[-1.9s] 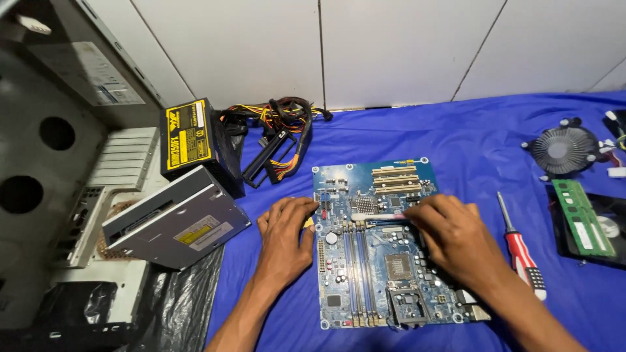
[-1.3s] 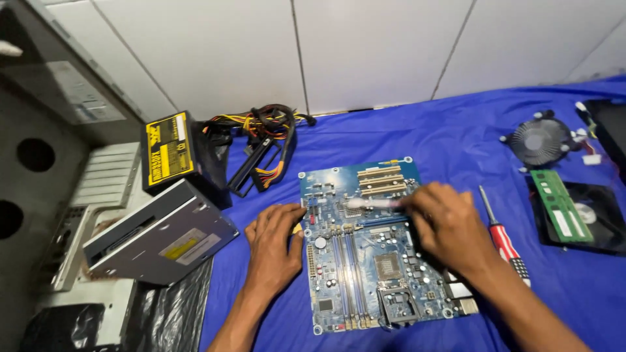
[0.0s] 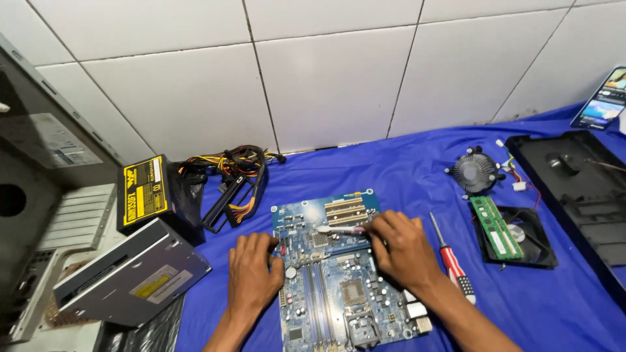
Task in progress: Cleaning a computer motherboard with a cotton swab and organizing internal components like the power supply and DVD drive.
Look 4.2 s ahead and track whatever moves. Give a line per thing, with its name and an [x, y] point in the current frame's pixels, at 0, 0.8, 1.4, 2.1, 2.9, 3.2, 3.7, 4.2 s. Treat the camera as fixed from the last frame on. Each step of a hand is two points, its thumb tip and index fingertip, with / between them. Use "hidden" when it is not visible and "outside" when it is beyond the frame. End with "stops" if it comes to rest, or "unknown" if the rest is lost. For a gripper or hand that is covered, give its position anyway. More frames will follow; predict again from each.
white and pink toothbrush: [344, 230] [348, 228] [348, 233] [337, 242] [367, 248] [374, 276] [370, 268] [331, 267]
right hand: [372, 237]/[361, 231] [377, 238]/[365, 232] [378, 240]/[366, 235] [372, 247]/[363, 244] [388, 249]/[395, 245] [382, 254]/[402, 257] [379, 246]/[398, 250] [350, 265]/[355, 255]

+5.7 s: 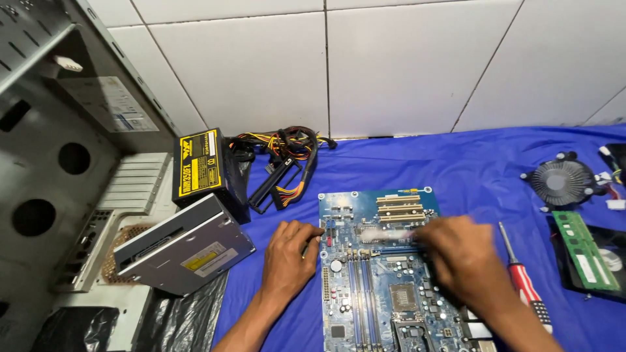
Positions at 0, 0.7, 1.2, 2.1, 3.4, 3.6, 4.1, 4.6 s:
white and pink toothbrush: [391, 235] [422, 222] [398, 208] [417, 215] [391, 225] [386, 236] [388, 237] [390, 240]
right hand: [431, 252]/[416, 233] [434, 263]/[428, 236] [417, 267]/[405, 226] [417, 269]/[413, 243] [440, 242]/[417, 229] [437, 247]/[416, 237] [436, 243]/[419, 237] [436, 243]/[420, 240]

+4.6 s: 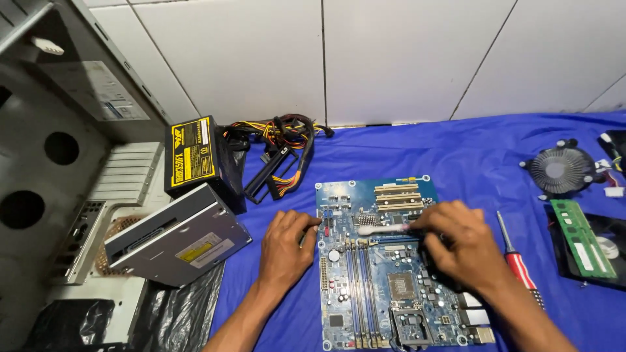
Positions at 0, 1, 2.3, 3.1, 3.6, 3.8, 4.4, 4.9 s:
white and pink toothbrush: [387, 228] [430, 194] [415, 201] [398, 204] [420, 200] [394, 212] [393, 222] [394, 218]
right hand: [434, 230]/[418, 228] [472, 218]/[452, 207] [425, 247]/[421, 222] [402, 245]/[402, 232] [417, 244]/[422, 228] [404, 256]/[406, 239] [446, 246]/[419, 224] [437, 232]/[417, 224]

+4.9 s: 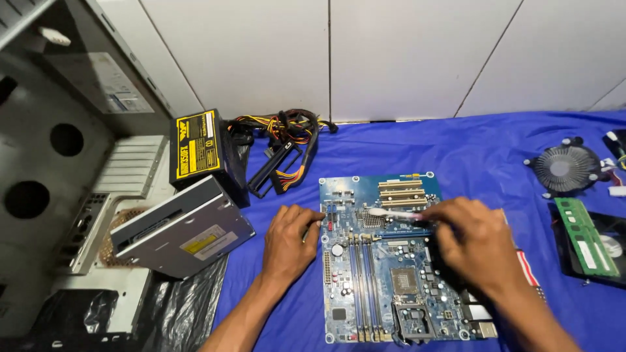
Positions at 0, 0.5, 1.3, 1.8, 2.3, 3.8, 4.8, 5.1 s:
white and pink toothbrush: [397, 213] [403, 216] [397, 216] [395, 215] [409, 211] [411, 202] [423, 207] [412, 207]
right hand: [441, 228]/[420, 219] [449, 226]/[425, 222] [443, 225]/[422, 221] [442, 225]/[422, 222] [452, 220]/[431, 217] [458, 221]/[443, 209] [414, 259]/[420, 245] [407, 255]/[411, 237]

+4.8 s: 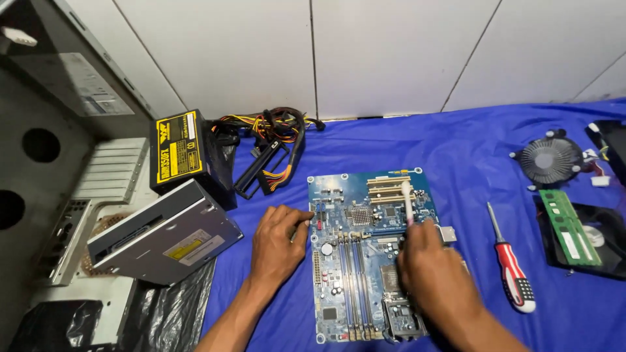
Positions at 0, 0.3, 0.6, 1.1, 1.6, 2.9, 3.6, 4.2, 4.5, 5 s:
white and pink toothbrush: [408, 205] [397, 206] [389, 203] [405, 191] [385, 202] [375, 223] [390, 206] [388, 206] [377, 213] [391, 210]
left hand: [303, 223]/[310, 218] [303, 223]/[309, 219] [302, 224]/[309, 219] [303, 223]/[310, 219] [301, 223]/[308, 219] [300, 224]/[307, 219] [278, 247]/[300, 215] [287, 244]/[290, 230] [292, 235]/[302, 213] [290, 226]/[293, 217]
right hand: [400, 258]/[406, 244] [393, 255]/[397, 237] [393, 248]/[394, 228] [406, 232]/[408, 224] [404, 239]/[398, 220] [413, 219]/[408, 217] [423, 208]/[418, 205] [410, 205]/[413, 205] [405, 216]/[407, 213] [414, 214]/[415, 212]

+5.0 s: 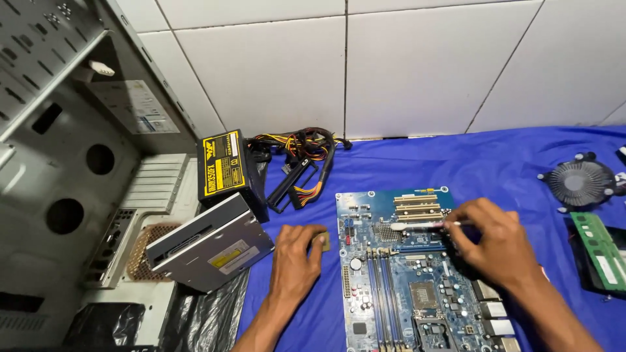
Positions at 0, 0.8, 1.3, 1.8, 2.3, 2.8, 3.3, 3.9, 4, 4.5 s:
white and pink toothbrush: [421, 225] [415, 236] [406, 235] [403, 241] [417, 221] [414, 222] [405, 233] [412, 224] [417, 220] [416, 219]
left hand: [323, 238]/[326, 229] [357, 256]/[346, 220] stops
right hand: [445, 230]/[445, 228] [442, 235]/[444, 232] [438, 234]/[439, 230] [431, 238]/[433, 235] [445, 225]/[446, 222] [444, 228]/[446, 223] [438, 233]/[442, 231] [448, 227]/[449, 225] stops

